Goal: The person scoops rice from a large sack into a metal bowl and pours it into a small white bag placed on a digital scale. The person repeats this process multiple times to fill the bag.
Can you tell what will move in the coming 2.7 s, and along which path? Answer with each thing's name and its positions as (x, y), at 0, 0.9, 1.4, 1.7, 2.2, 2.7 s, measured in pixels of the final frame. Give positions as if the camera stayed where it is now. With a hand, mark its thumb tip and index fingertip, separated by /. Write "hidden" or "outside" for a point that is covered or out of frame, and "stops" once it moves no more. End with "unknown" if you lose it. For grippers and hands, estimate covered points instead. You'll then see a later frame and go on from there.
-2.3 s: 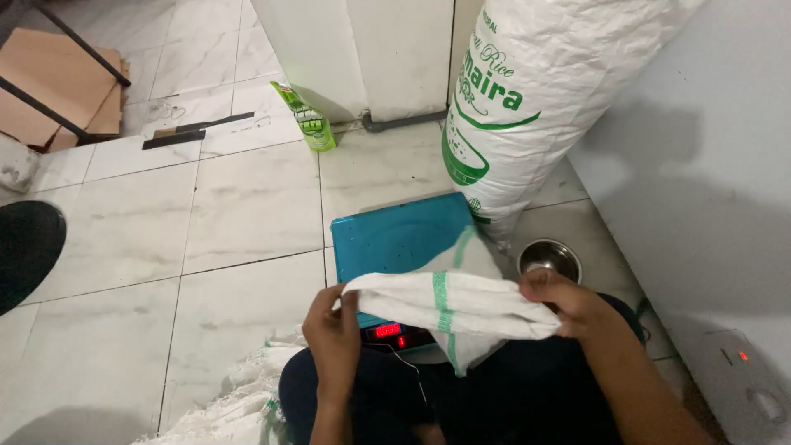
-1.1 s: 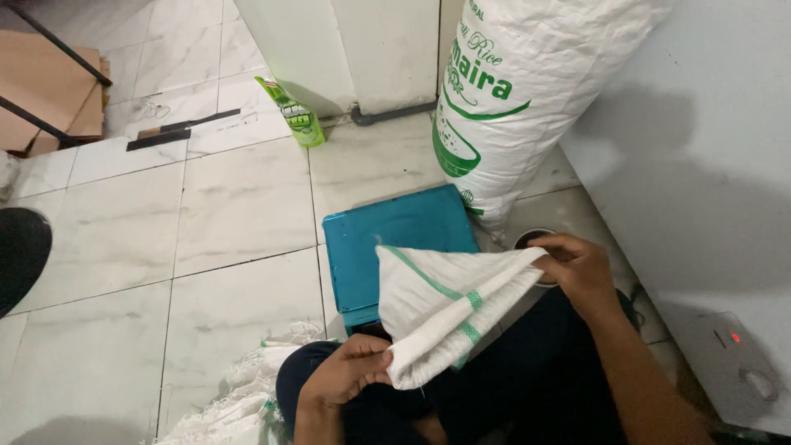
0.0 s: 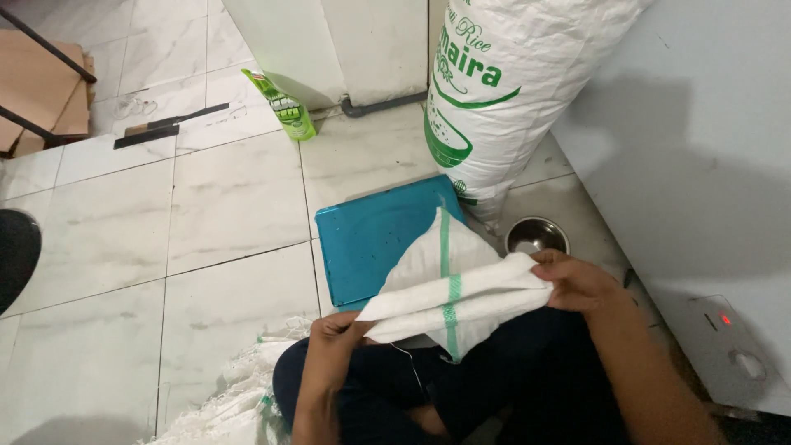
small white bag with green stripes: (451, 290) (432, 291) (437, 286) (453, 265) (443, 286) (431, 295)
left hand: (374, 320)/(382, 315) (378, 315)/(380, 288) (381, 282)/(399, 278) (430, 291)/(378, 256) (381, 302)/(394, 281) (339, 295)/(351, 288)
right hand: (533, 273)/(513, 271) (514, 265)/(514, 253) (507, 299)/(521, 231) (484, 260)/(487, 255) (487, 280)/(478, 260) (518, 278)/(496, 252)

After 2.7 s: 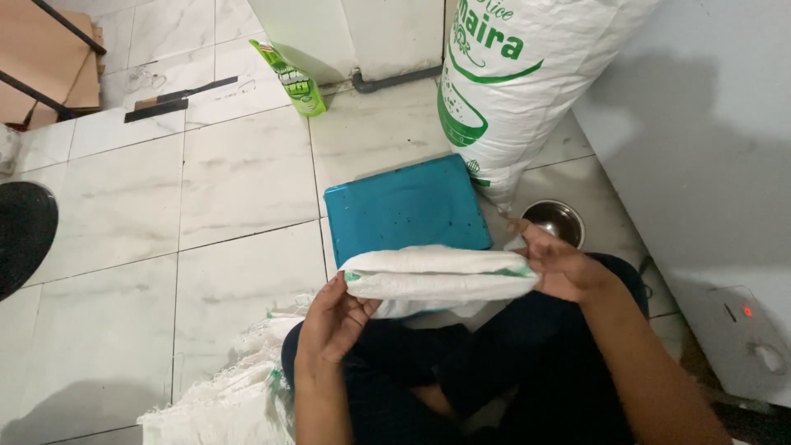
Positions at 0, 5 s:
small white bag with green stripes: (439, 278) (407, 200)
left hand: (346, 275)/(359, 268) (381, 196)/(351, 179)

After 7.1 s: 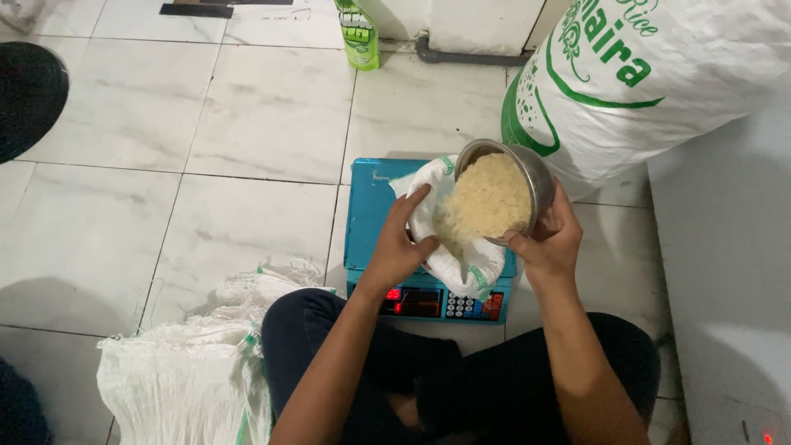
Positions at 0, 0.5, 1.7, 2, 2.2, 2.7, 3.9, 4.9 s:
small white bag with green stripes: (451, 237) (450, 240) (429, 237) (438, 211) (438, 228) (450, 220) stops
metal bowl: (503, 192) (501, 196) (480, 222) (488, 127) (478, 169) (556, 215) (713, 206) outside
left hand: (435, 237)/(429, 182) (433, 243)/(433, 198) (427, 242)/(406, 178) (412, 232)/(379, 161) (412, 255)/(372, 196) (337, 214)/(340, 227) (357, 180)/(351, 167) (780, 78)/outside
right hand: (496, 233)/(546, 172) (492, 242)/(546, 175) (522, 225)/(490, 198) (527, 164)/(503, 132) (515, 181)/(498, 163) (577, 237)/(548, 216) (713, 233)/(758, 227) outside

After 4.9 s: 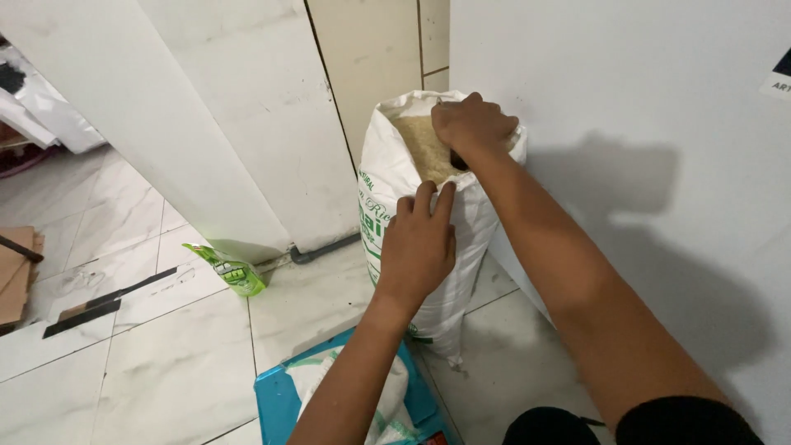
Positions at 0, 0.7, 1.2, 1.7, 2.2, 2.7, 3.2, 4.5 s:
small white bag with green stripes: (365, 396) (353, 394) (355, 391) (339, 391) (338, 390) (339, 389) (340, 394) (325, 395)
metal bowl: (460, 155) (457, 108) (474, 84) (423, 209) (377, 321) (373, 323) (366, 333) (356, 335)
left hand: (446, 228)/(450, 186) (332, 413)/(320, 408) (346, 425)/outside (312, 430)/(308, 414) (338, 423)/(319, 410) (315, 403)/(319, 397) (313, 410)/(314, 402) (300, 418)/(308, 409)
right hand: (442, 109)/(472, 116) (491, 101)/(477, 110) (501, 83)/(477, 104) unknown

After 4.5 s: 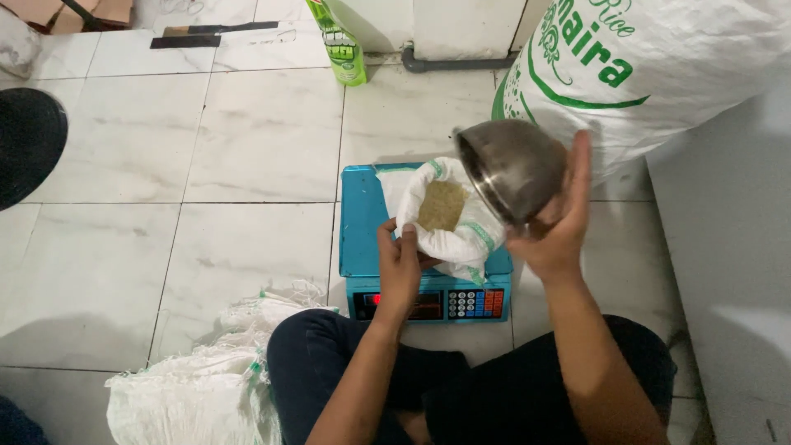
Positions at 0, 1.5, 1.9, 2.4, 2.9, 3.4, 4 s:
small white bag with green stripes: (442, 216) (450, 224) (453, 220) (425, 215) (436, 216) (451, 213) (451, 213)
metal bowl: (510, 171) (550, 193) (504, 111) (493, 194) (512, 161) outside outside
left hand: (405, 226)/(407, 220) (404, 216)/(403, 214) (399, 207)/(407, 199) (410, 200)/(389, 176) (385, 199)/(393, 208) (608, 135)/(663, 40) (761, 36)/(790, 26)
right hand: (499, 227)/(563, 144) (559, 227)/(540, 172) (519, 164)/(498, 133) (501, 227)/(493, 212) (526, 202)/(516, 183) outside outside

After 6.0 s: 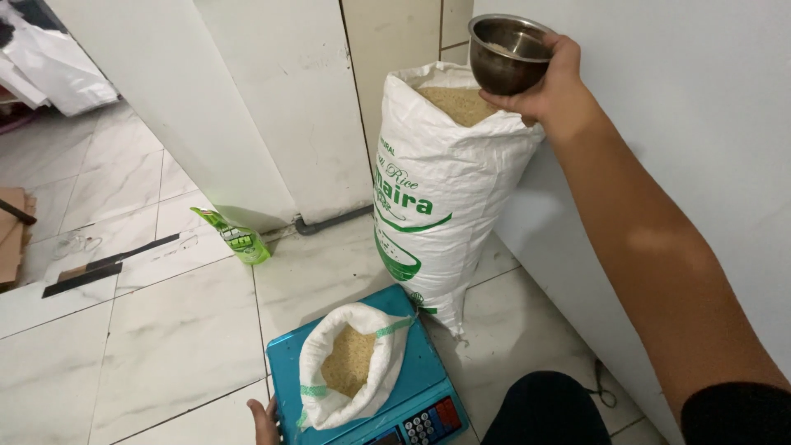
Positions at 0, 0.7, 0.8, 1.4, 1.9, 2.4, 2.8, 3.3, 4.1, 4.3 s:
metal bowl: (510, 54) (488, 54) (492, 51) (514, 56) (533, 188) (417, 311) (393, 298) (378, 303) stops
left hand: (248, 398)/(275, 396) (366, 300)/(372, 279) (403, 193)/(412, 158) (458, 70)/(439, 66) (331, 300)/(306, 298) (335, 379)/(322, 367) (326, 390)/(314, 379) (325, 396)/(311, 382) (334, 410)/(312, 387) (334, 411)/(318, 392)
right hand: (538, 43)/(518, 47) (527, 41)/(497, 43) (527, 42)/(500, 39) (554, 39)/(521, 38) (462, 215)/(427, 204) (438, 327)/(419, 278) (410, 333)/(415, 287) (391, 342)/(406, 288) (395, 340)/(408, 279) (395, 341)/(408, 277)

